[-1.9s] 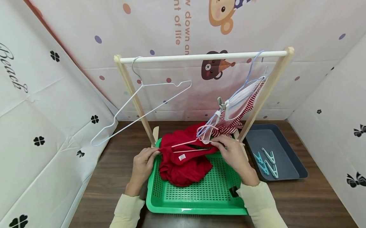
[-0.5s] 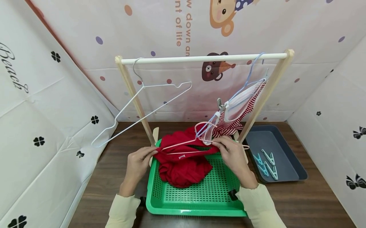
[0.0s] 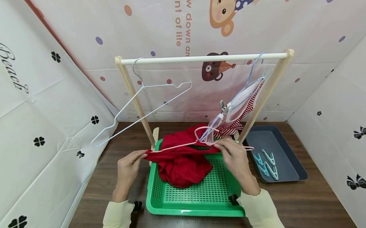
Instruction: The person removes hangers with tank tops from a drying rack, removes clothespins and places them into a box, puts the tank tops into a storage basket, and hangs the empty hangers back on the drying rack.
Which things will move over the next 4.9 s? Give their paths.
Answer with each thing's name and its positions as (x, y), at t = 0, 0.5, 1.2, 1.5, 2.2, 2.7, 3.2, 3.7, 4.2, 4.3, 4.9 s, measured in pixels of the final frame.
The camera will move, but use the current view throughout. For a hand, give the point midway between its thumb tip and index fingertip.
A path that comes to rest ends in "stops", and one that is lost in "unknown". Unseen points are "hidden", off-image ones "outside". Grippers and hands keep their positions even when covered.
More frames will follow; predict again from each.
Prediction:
pink wire hanger: (200, 146) (201, 147) (201, 147) (200, 147) (197, 149) (196, 151) (193, 151) (189, 152) (187, 152) (187, 152) (182, 152)
left hand: (146, 154) (143, 155) (151, 157) (152, 154) (164, 160) (161, 160) (159, 160) (156, 161) (154, 162) (153, 162) (148, 163)
right hand: (216, 146) (220, 147) (220, 147) (219, 148) (215, 149) (213, 151) (221, 151) (228, 149) (235, 146) stops

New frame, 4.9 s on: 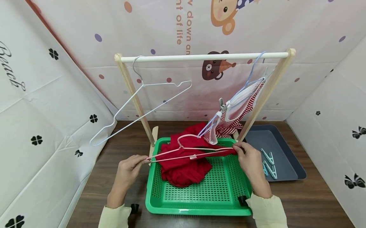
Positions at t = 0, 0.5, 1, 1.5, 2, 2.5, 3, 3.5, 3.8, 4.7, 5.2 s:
pink wire hanger: (182, 151) (180, 151) (171, 150) (160, 149) (148, 146) (144, 140) (151, 138) (155, 136) stops
left hand: (148, 162) (146, 163) (140, 165) (128, 166) (117, 169) (116, 165) (126, 162) (130, 161) stops
right hand: (236, 147) (235, 147) (234, 147) (234, 147) (232, 148) (230, 148) (217, 151) (193, 151) (184, 144) (189, 135) (184, 136)

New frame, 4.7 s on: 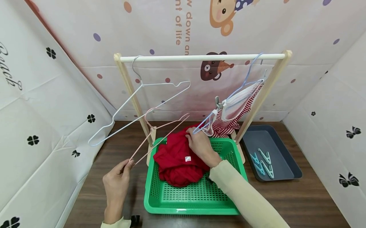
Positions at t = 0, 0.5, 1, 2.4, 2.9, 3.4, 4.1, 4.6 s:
right hand: (187, 135) (183, 136) (180, 149) (181, 153) (181, 136) (183, 137) (184, 155) (184, 138)

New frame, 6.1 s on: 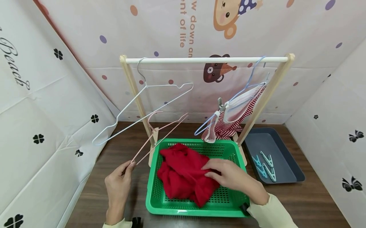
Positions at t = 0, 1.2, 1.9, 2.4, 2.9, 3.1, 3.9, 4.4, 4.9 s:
red tank top: (186, 174) (190, 177) (197, 180) stops
pink wire hanger: (157, 136) (160, 136) (162, 131) (161, 130) (163, 129) (163, 127) (165, 110) (159, 96) (162, 99)
left hand: (132, 163) (135, 162) (133, 158) (133, 158) (133, 155) (133, 153) (131, 138) (126, 125) (129, 123)
right hand: (205, 175) (206, 178) (238, 158) (242, 159) stops

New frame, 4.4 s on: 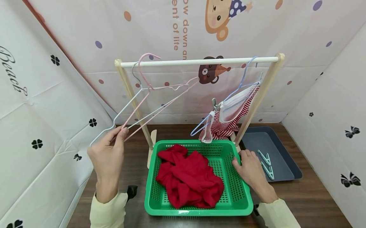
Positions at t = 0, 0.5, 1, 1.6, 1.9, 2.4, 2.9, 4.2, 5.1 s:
left hand: (123, 127) (126, 126) (126, 125) (131, 117) (150, 117) (170, 118) (186, 119) (209, 122) (207, 118)

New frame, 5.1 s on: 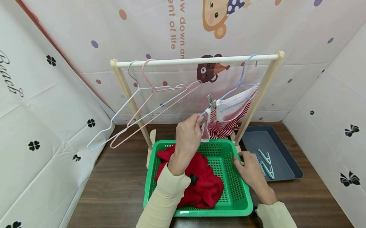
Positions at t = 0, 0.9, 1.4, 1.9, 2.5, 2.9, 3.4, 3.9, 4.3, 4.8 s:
blue hanger with pinned striped tank top: (230, 110) (225, 106) (212, 107) (203, 108) (201, 108) (200, 118) (198, 132) (198, 135) (196, 138) (196, 141)
left hand: (205, 117) (191, 112) (177, 118) (166, 121) (161, 122) (157, 132) (155, 143) (154, 145) (151, 148) (151, 151)

